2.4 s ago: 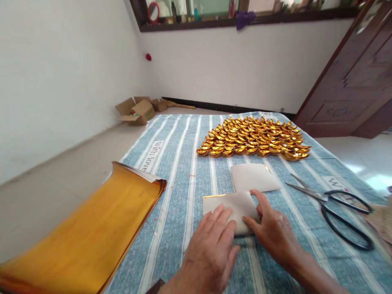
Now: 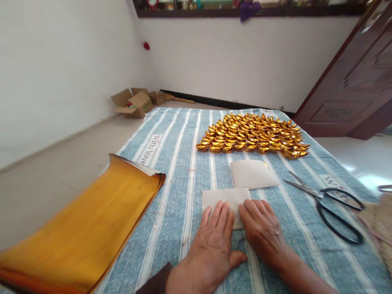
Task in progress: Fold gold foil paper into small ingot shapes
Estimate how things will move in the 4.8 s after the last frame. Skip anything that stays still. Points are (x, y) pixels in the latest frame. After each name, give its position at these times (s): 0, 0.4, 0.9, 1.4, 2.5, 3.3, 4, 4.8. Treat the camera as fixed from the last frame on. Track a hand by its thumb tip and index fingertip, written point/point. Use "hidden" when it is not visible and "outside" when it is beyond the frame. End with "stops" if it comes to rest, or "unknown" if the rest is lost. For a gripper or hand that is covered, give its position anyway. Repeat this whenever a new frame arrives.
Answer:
gold foil sheet with white back: (227, 207) (227, 207) (227, 205) (227, 205) (224, 203) (220, 204) (205, 166) (183, 157)
black-handled scissors: (323, 198) (323, 198) (323, 198) (323, 198) (323, 198) (317, 191) (319, 197) (303, 189)
left hand: (246, 257)/(235, 215) (249, 262)/(234, 214) (251, 279)/(239, 219) (240, 285)/(238, 225) (202, 261)/(209, 231) (233, 235)/(240, 215) (202, 173)/(206, 162) (256, 178)/(257, 168)
right hand: (244, 213)/(241, 218) (238, 218)/(240, 216) (246, 221)/(242, 210) (252, 220)/(248, 209) (263, 218)/(253, 208) (311, 197)/(313, 201) (320, 204)/(319, 211) (310, 197)/(310, 201)

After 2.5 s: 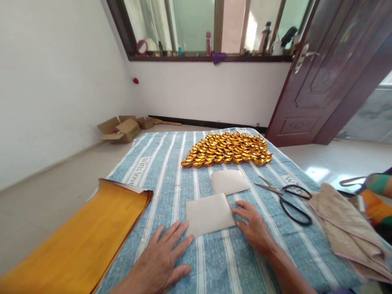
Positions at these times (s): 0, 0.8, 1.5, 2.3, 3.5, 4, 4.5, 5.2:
gold foil sheet with white back: (209, 214) (205, 215) (189, 181) (171, 176) stops
black-handled scissors: (284, 195) (282, 191) (282, 195) (272, 191) (265, 188) (262, 186) stops
left hand: (188, 268)/(194, 240) (215, 238)/(221, 220) (183, 184)/(186, 176) (234, 187)/(235, 178) (237, 189)/(236, 179) stops
right hand: (240, 220)/(232, 212) (277, 196)/(281, 200) (284, 201)/(284, 207) (277, 196)/(278, 200) (269, 191)/(271, 196) (264, 189)/(267, 194) (265, 191)/(268, 197) (262, 191)/(266, 199)

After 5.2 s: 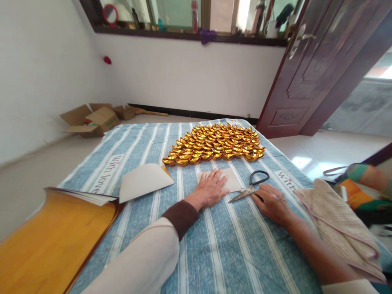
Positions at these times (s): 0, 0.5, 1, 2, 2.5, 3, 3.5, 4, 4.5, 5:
black-handled scissors: (252, 189) (253, 194) (251, 196) (242, 193) (237, 195) (233, 195) (230, 197) (235, 204) (282, 181) (276, 188)
left hand: (229, 190)/(227, 177) (229, 189)/(227, 177) (229, 189)/(227, 178) (230, 183)/(228, 176) (230, 181)/(228, 176) (229, 181)/(229, 177) (229, 181)/(230, 176) (230, 183)/(228, 177) (228, 200)/(225, 177) (224, 200)/(224, 190)
right hand: (254, 193)/(258, 200) (255, 198)/(259, 206) (253, 200)/(257, 208) (243, 198)/(247, 205) (239, 198)/(242, 205) (235, 199)/(238, 207) (233, 202)/(237, 209) (239, 205)/(243, 213) (278, 183)/(281, 188) (243, 196)/(236, 181)

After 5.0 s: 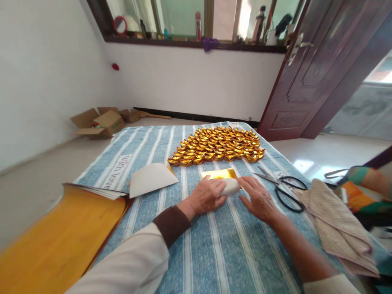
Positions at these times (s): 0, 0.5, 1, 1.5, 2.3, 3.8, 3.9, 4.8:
gold foil sheet with white back: (153, 179) (153, 179) (153, 179) (153, 179) (153, 179) (81, 204) (90, 206) (170, 199)
gold foil sheet with white back: (220, 181) (222, 182) (220, 178) (225, 182) (226, 187) (153, 175) (156, 178) (148, 178)
left hand: (225, 198)/(226, 188) (218, 174)/(218, 176) (218, 168)/(218, 172) (211, 178)/(210, 179) (208, 187)/(206, 186) (46, 219)/(66, 205) (57, 219)/(76, 205) (159, 201)/(165, 197)
right hand: (244, 194)/(237, 180) (234, 177)/(232, 178) (234, 173)/(239, 182) (236, 174)/(239, 177) (236, 184)/(245, 187) (157, 177)/(161, 186) (156, 179)/(160, 185) (177, 200)/(182, 202)

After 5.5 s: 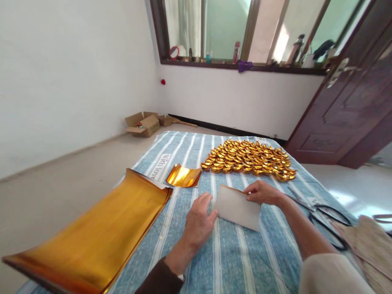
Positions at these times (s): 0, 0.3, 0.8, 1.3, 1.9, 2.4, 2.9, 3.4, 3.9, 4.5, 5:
gold foil sheet with white back: (239, 207) (242, 204) (242, 200) (241, 199) (244, 199) (248, 202) (253, 205) (246, 203) (245, 202) (241, 203) (241, 203)
black-handled scissors: (314, 212) (314, 212) (324, 208) (329, 211) (331, 211) (334, 208) (323, 210) (300, 209) (290, 212) (290, 219) (289, 219)
left hand: (215, 210)/(216, 196) (231, 218)/(238, 206) (237, 201)/(234, 183) (237, 194)/(233, 181) (241, 195)/(238, 190) (244, 203)/(242, 197) (245, 220)/(238, 216) (241, 205)/(237, 205) (239, 202)/(244, 197) (252, 228)/(255, 213) (249, 220)/(253, 207)
right hand: (247, 200)/(244, 200) (255, 190)/(252, 184) (314, 214)/(319, 216) (323, 219)/(326, 218) (325, 220)/(327, 218) (321, 214)/(329, 216) (326, 225)/(323, 222) (302, 223)/(299, 222) (296, 225)/(292, 223) (294, 232)/(293, 235) (284, 229)/(287, 235)

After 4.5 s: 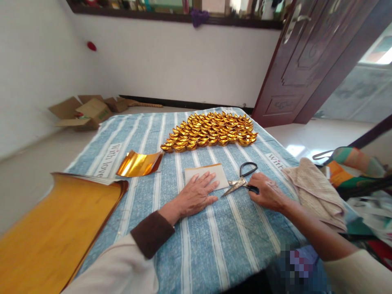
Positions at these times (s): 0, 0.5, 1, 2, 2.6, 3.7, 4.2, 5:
black-handled scissors: (241, 182) (239, 183) (239, 175) (240, 176) (244, 181) (234, 180) (232, 182) (229, 185)
left hand: (216, 198)/(219, 184) (214, 192)/(217, 179) (219, 185)/(219, 172) unknown
right hand: (251, 190)/(251, 193) (243, 190)/(246, 194) (243, 179)/(246, 184) (243, 181)/(248, 186) (248, 186)/(253, 193) (238, 186)/(243, 193) (235, 187)/(240, 195) (232, 191)/(237, 199)

